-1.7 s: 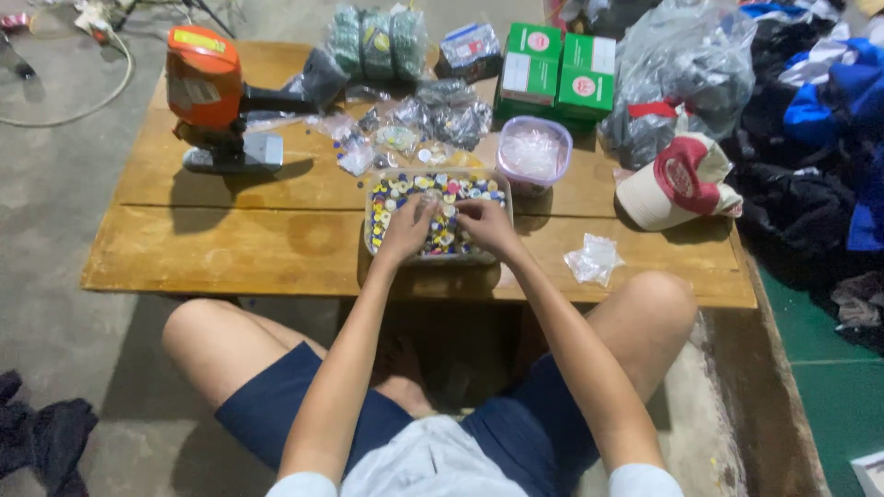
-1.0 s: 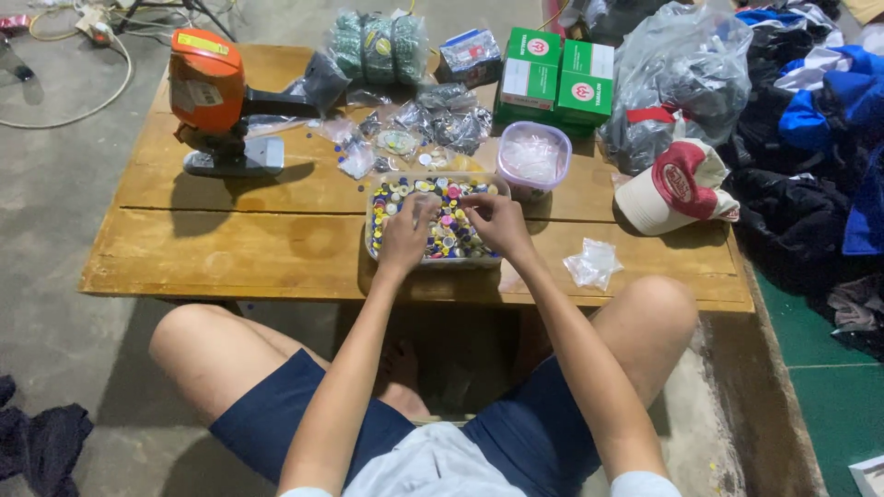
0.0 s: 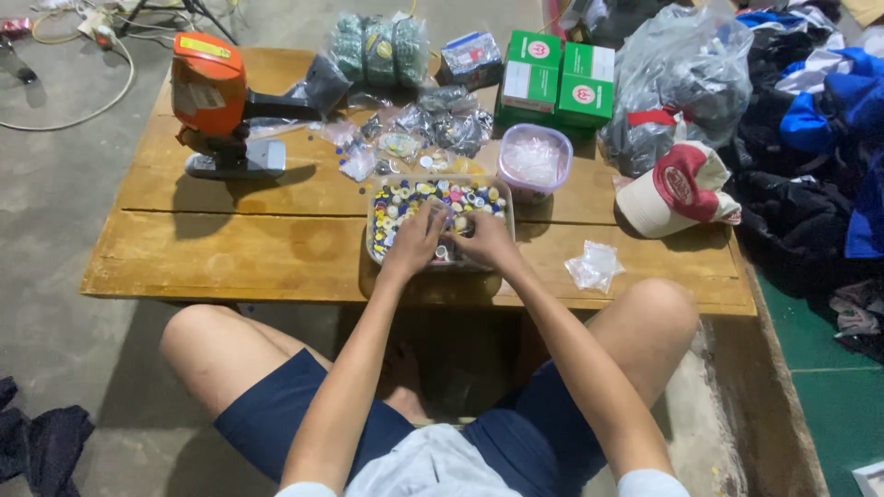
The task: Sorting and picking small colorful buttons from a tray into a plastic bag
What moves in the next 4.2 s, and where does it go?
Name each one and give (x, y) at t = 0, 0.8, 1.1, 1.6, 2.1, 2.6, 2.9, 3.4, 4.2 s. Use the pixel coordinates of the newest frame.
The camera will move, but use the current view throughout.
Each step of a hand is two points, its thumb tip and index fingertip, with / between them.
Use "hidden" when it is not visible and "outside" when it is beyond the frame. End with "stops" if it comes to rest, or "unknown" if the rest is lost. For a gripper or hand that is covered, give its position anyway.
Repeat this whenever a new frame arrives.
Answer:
small clear plastic bag: (437, 211) (420, 206) (418, 209) (431, 219) (428, 218) (425, 218) (429, 220) (429, 222) (420, 215)
left hand: (448, 210)/(448, 210) (426, 199)/(428, 200) (442, 214)/(422, 212) (448, 228)/(442, 217) (445, 227)/(443, 216) (439, 226)/(438, 218) (440, 230)/(440, 217) (445, 232)/(442, 224) (435, 215)/(428, 220)
right hand: (443, 234)/(461, 234) (477, 210)/(465, 203) (469, 214)/(462, 204) (465, 234)/(458, 237) (457, 234)/(454, 222) (460, 223)/(456, 217) (455, 237)/(453, 227) (451, 243)/(447, 237) (446, 242)/(442, 231)

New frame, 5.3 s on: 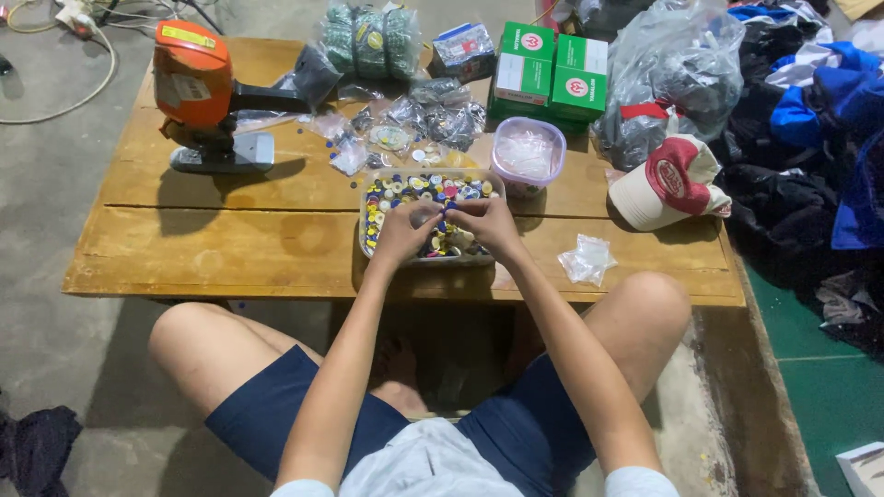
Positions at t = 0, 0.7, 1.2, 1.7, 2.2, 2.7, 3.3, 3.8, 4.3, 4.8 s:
small clear plastic bag: (424, 215) (423, 216) (426, 217) (434, 216) (434, 221) (434, 219) (435, 219) (434, 219) (398, 196) (430, 198)
left hand: (443, 220)/(444, 210) (447, 219)/(444, 209) (453, 218)/(446, 205) (448, 227)/(447, 206) (453, 243)/(449, 204) (456, 242)/(447, 203) (455, 237)/(447, 204) (453, 236)/(448, 205) (408, 191)/(400, 201) (435, 190)/(442, 194)
right hand: (444, 216)/(445, 203) (443, 222)/(445, 205) (456, 194)/(455, 199) (461, 199)/(458, 194) (461, 213)/(464, 195) (465, 220)/(456, 191) (458, 220)/(447, 194) (452, 216)/(451, 193) (469, 221)/(468, 205) (463, 221)/(456, 215)

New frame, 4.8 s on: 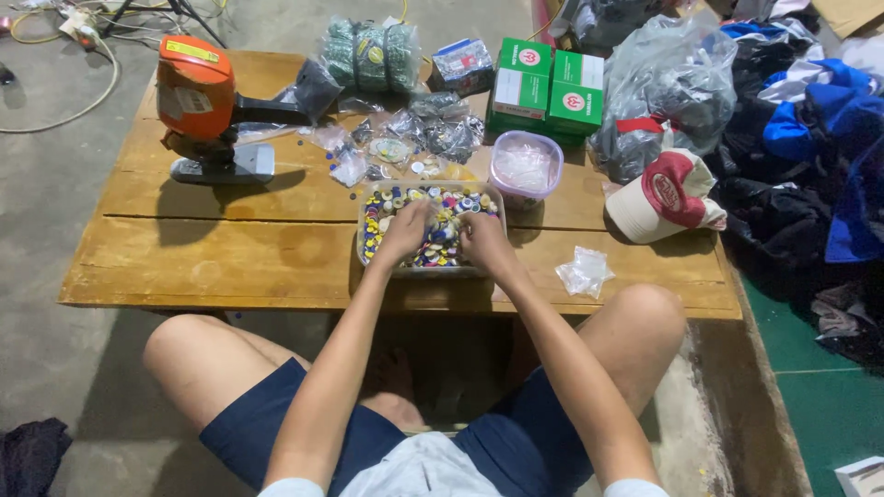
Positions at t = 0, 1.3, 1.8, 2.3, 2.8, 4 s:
left hand: (433, 202)/(440, 205) (424, 202)/(430, 208) (434, 199)/(443, 210) (425, 202)/(440, 214) (422, 204)/(438, 217) (448, 219)/(452, 208)
right hand: (461, 232)/(454, 226) (469, 226)/(461, 219) (450, 239)/(451, 222) (457, 236)/(455, 219) (457, 235)/(450, 228) (460, 209)/(455, 201)

